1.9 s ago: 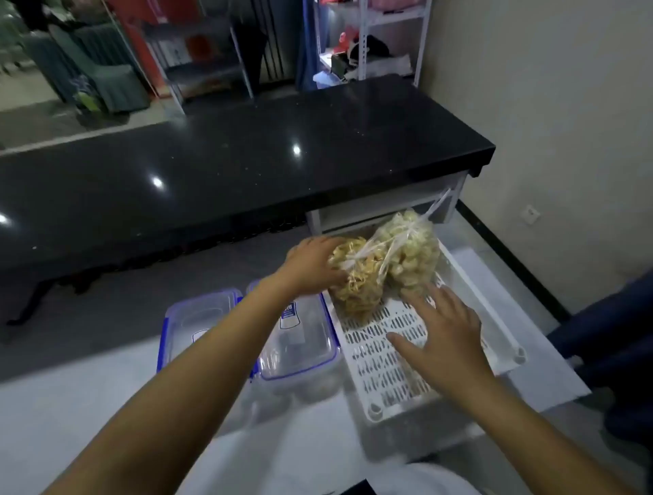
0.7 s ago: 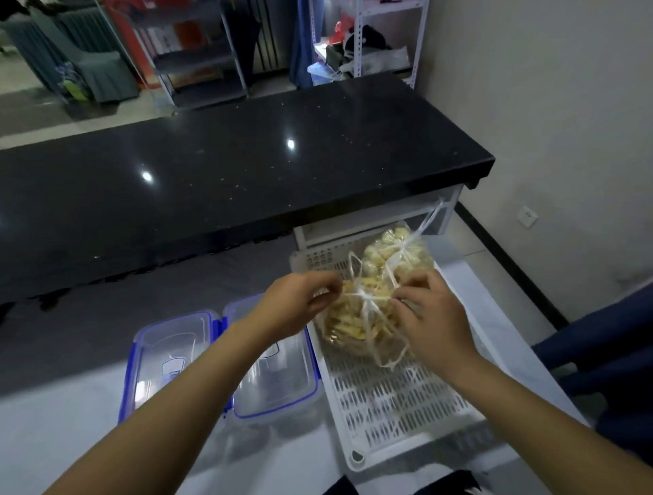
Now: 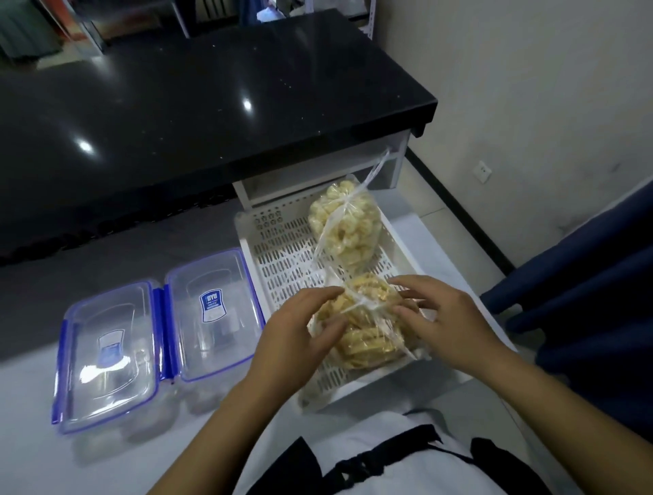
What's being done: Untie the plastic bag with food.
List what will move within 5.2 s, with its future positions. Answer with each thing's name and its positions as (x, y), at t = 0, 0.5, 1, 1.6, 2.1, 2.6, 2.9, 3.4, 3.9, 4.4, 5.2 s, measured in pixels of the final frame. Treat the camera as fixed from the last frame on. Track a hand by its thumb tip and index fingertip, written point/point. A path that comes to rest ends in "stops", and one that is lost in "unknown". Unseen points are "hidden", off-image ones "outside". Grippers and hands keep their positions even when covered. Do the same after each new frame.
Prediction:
plastic bag of yellow food strips: (365, 324) (370, 327) (354, 311) (346, 308) (349, 304) (347, 303) (349, 305) (351, 305) (353, 310) (374, 317) (368, 308)
left hand: (344, 319)/(343, 293) (353, 300)/(361, 285) (303, 308)/(309, 291) (319, 267)/(328, 249) (265, 267)/(276, 257) (267, 278)/(278, 270) (266, 275)/(261, 282) (241, 263)/(251, 242) (213, 236)/(260, 196) (273, 301)/(305, 249) (325, 207)/(337, 183)
right hand: (393, 310)/(386, 285) (383, 295)/(377, 291) (407, 281)/(402, 280) (363, 272)/(362, 266) (414, 271)/(424, 277) (367, 313)/(387, 277) (390, 280)/(404, 268) (452, 241)/(436, 255) (470, 172)/(406, 191) (494, 217)/(428, 226) (356, 216)/(358, 188)

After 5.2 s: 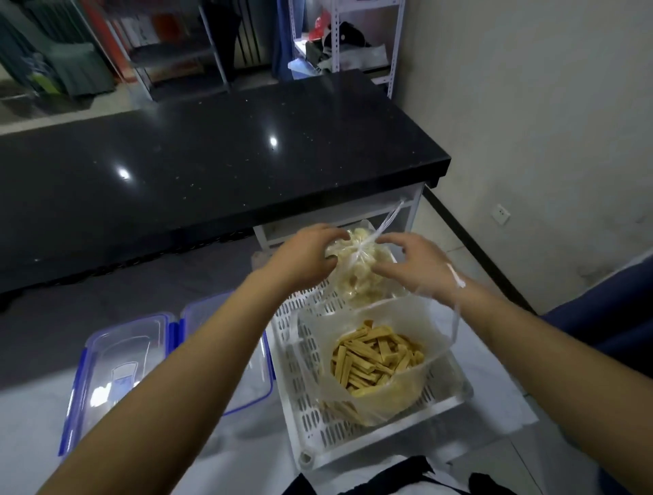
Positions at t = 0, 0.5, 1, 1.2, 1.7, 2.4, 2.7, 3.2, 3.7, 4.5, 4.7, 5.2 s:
plastic bag of pale round food: (359, 267) (356, 274) (335, 287) (333, 283) (329, 289) (327, 276) (330, 281) (329, 283) (330, 281) (335, 281) (332, 281) (349, 269)
left hand: (338, 254)/(351, 232) (354, 246)/(352, 246) (322, 258)/(322, 259) (303, 265)/(302, 264) (323, 302)/(325, 279) (281, 258)/(289, 265) (278, 276)/(286, 275) (289, 232)/(279, 217) (298, 205)/(282, 157) (330, 210)/(306, 219) (298, 189)/(298, 191) (252, 182)/(279, 182)
right hand: (368, 265)/(371, 237) (357, 267)/(353, 261) (338, 265)/(332, 261) (339, 248)/(334, 246) (334, 290)/(333, 287) (355, 243)/(369, 245) (374, 242)/(371, 242) (384, 193)/(380, 191) (374, 196)/(363, 198) (391, 210)/(378, 202) (415, 179)/(383, 180) (431, 138)/(391, 164)

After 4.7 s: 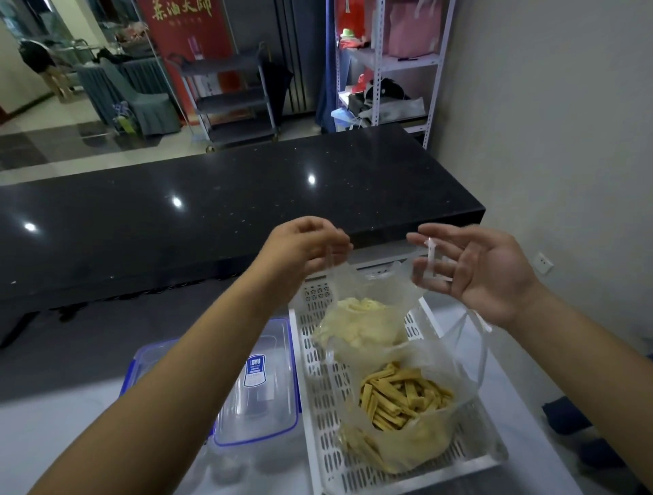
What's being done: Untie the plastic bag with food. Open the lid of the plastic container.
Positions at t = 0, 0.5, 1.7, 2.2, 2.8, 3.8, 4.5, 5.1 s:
plastic bag of pale round food: (362, 318) (380, 308) (368, 320) stops
clear lid with blue rim: (151, 362) (151, 362) (151, 362) (131, 409) (70, 448) outside outside outside
clear container with blue clips: (151, 371) (151, 371) (151, 371) (87, 443) (45, 466) outside (50, 482) (50, 482)
left hand: (340, 232)/(339, 234) (300, 225)/(322, 224) outside (119, 447)/(106, 415) (74, 472)/(80, 425) outside/(23, 487) outside outside
right hand: (448, 230)/(417, 228) (464, 193)/(425, 213) outside/(205, 447) (169, 481)/(180, 420) outside/(122, 462) outside/(94, 472) outside outside

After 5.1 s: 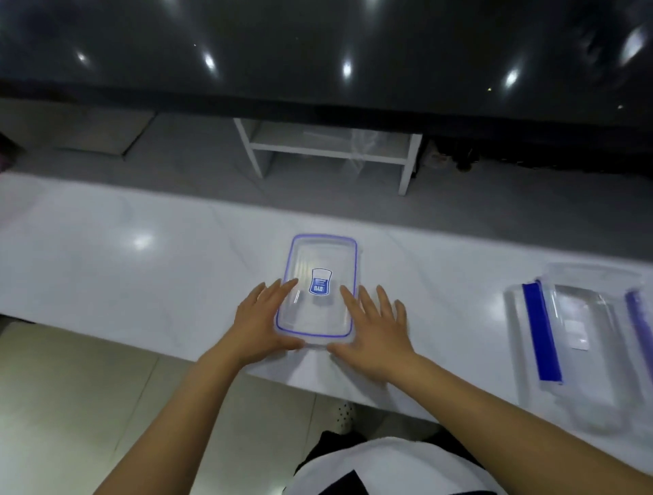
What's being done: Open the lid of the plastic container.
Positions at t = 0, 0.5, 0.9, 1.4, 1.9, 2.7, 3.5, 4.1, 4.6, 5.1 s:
clear container with blue clips: (587, 337) (587, 337) (599, 343) (515, 318) (516, 310) stops
clear lid with blue rim: outside outside outside outside outside outside outside outside (399, 277) (316, 287)
left hand: (306, 343)/(294, 277) (378, 311)/(373, 267) (586, 378)/(579, 338) (505, 328)/(494, 307) outside outside outside outside (394, 368)/(383, 290) (292, 348)/(284, 287)
right hand: (327, 342)/(346, 283) (459, 320)/(488, 268) outside (627, 327)/(590, 302) outside outside outside outside (452, 365)/(453, 299) (324, 352)/(337, 302)

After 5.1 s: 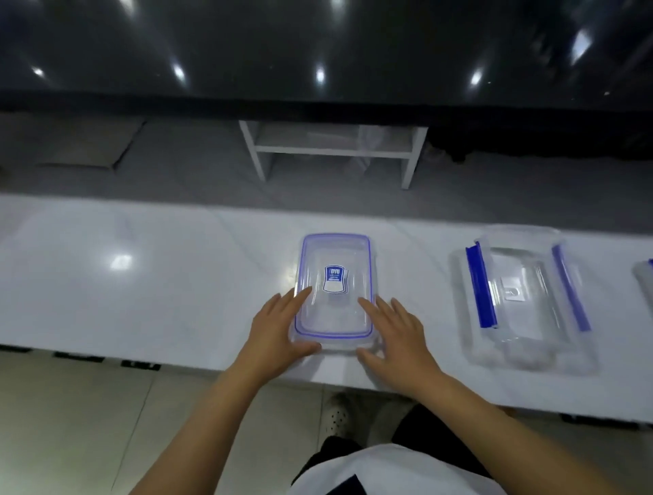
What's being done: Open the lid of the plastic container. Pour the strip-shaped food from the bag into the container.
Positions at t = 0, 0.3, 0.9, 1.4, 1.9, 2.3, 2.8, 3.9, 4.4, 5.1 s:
clear lid with blue rim: (335, 284) (335, 283) (333, 261) stops
left hand: (321, 344)/(307, 285) (324, 339)/(306, 286) (509, 352)/(490, 276) outside outside outside outside outside outside outside
right hand: (355, 345)/(362, 295) (354, 341)/(362, 291) (573, 374)/(633, 327) outside outside outside outside outside outside outside

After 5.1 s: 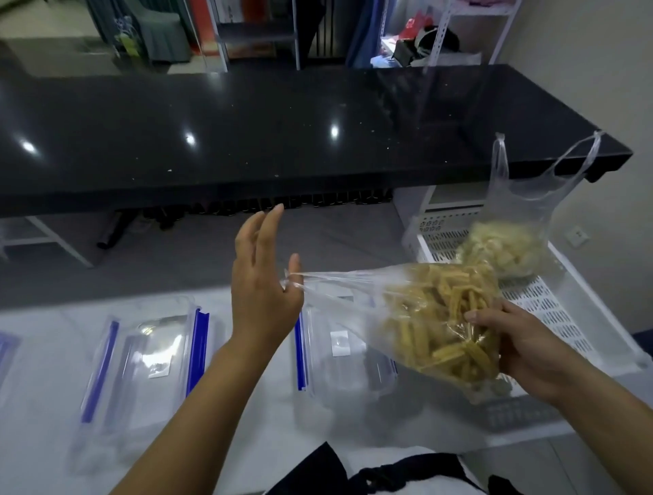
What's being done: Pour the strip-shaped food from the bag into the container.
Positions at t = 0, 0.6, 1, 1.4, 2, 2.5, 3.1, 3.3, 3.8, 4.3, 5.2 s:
plastic bag of yellow food strips: (434, 318) (446, 323) (433, 321) (429, 315) (423, 306) (417, 312) (427, 294) (421, 291) (421, 287) (406, 286) (384, 295)
left hand: (294, 257)/(277, 208) (300, 288)/(295, 252) (298, 302)/(291, 275) (293, 306)/(287, 261) (293, 303)/(290, 260) (293, 301)/(289, 256) (296, 305)/(293, 261) (293, 305)/(292, 263) (294, 310)/(295, 268) (293, 317)/(300, 276) (320, 329)/(315, 325)
right hand: (468, 321)/(467, 310) (466, 317)/(463, 297) (456, 316)/(454, 289) (453, 308)/(453, 281) (453, 304)/(452, 280) (457, 302)/(456, 279) (459, 275)/(456, 254) (451, 273)/(447, 250) (448, 266)/(442, 240) (429, 263)/(417, 239) (411, 267)/(397, 248)

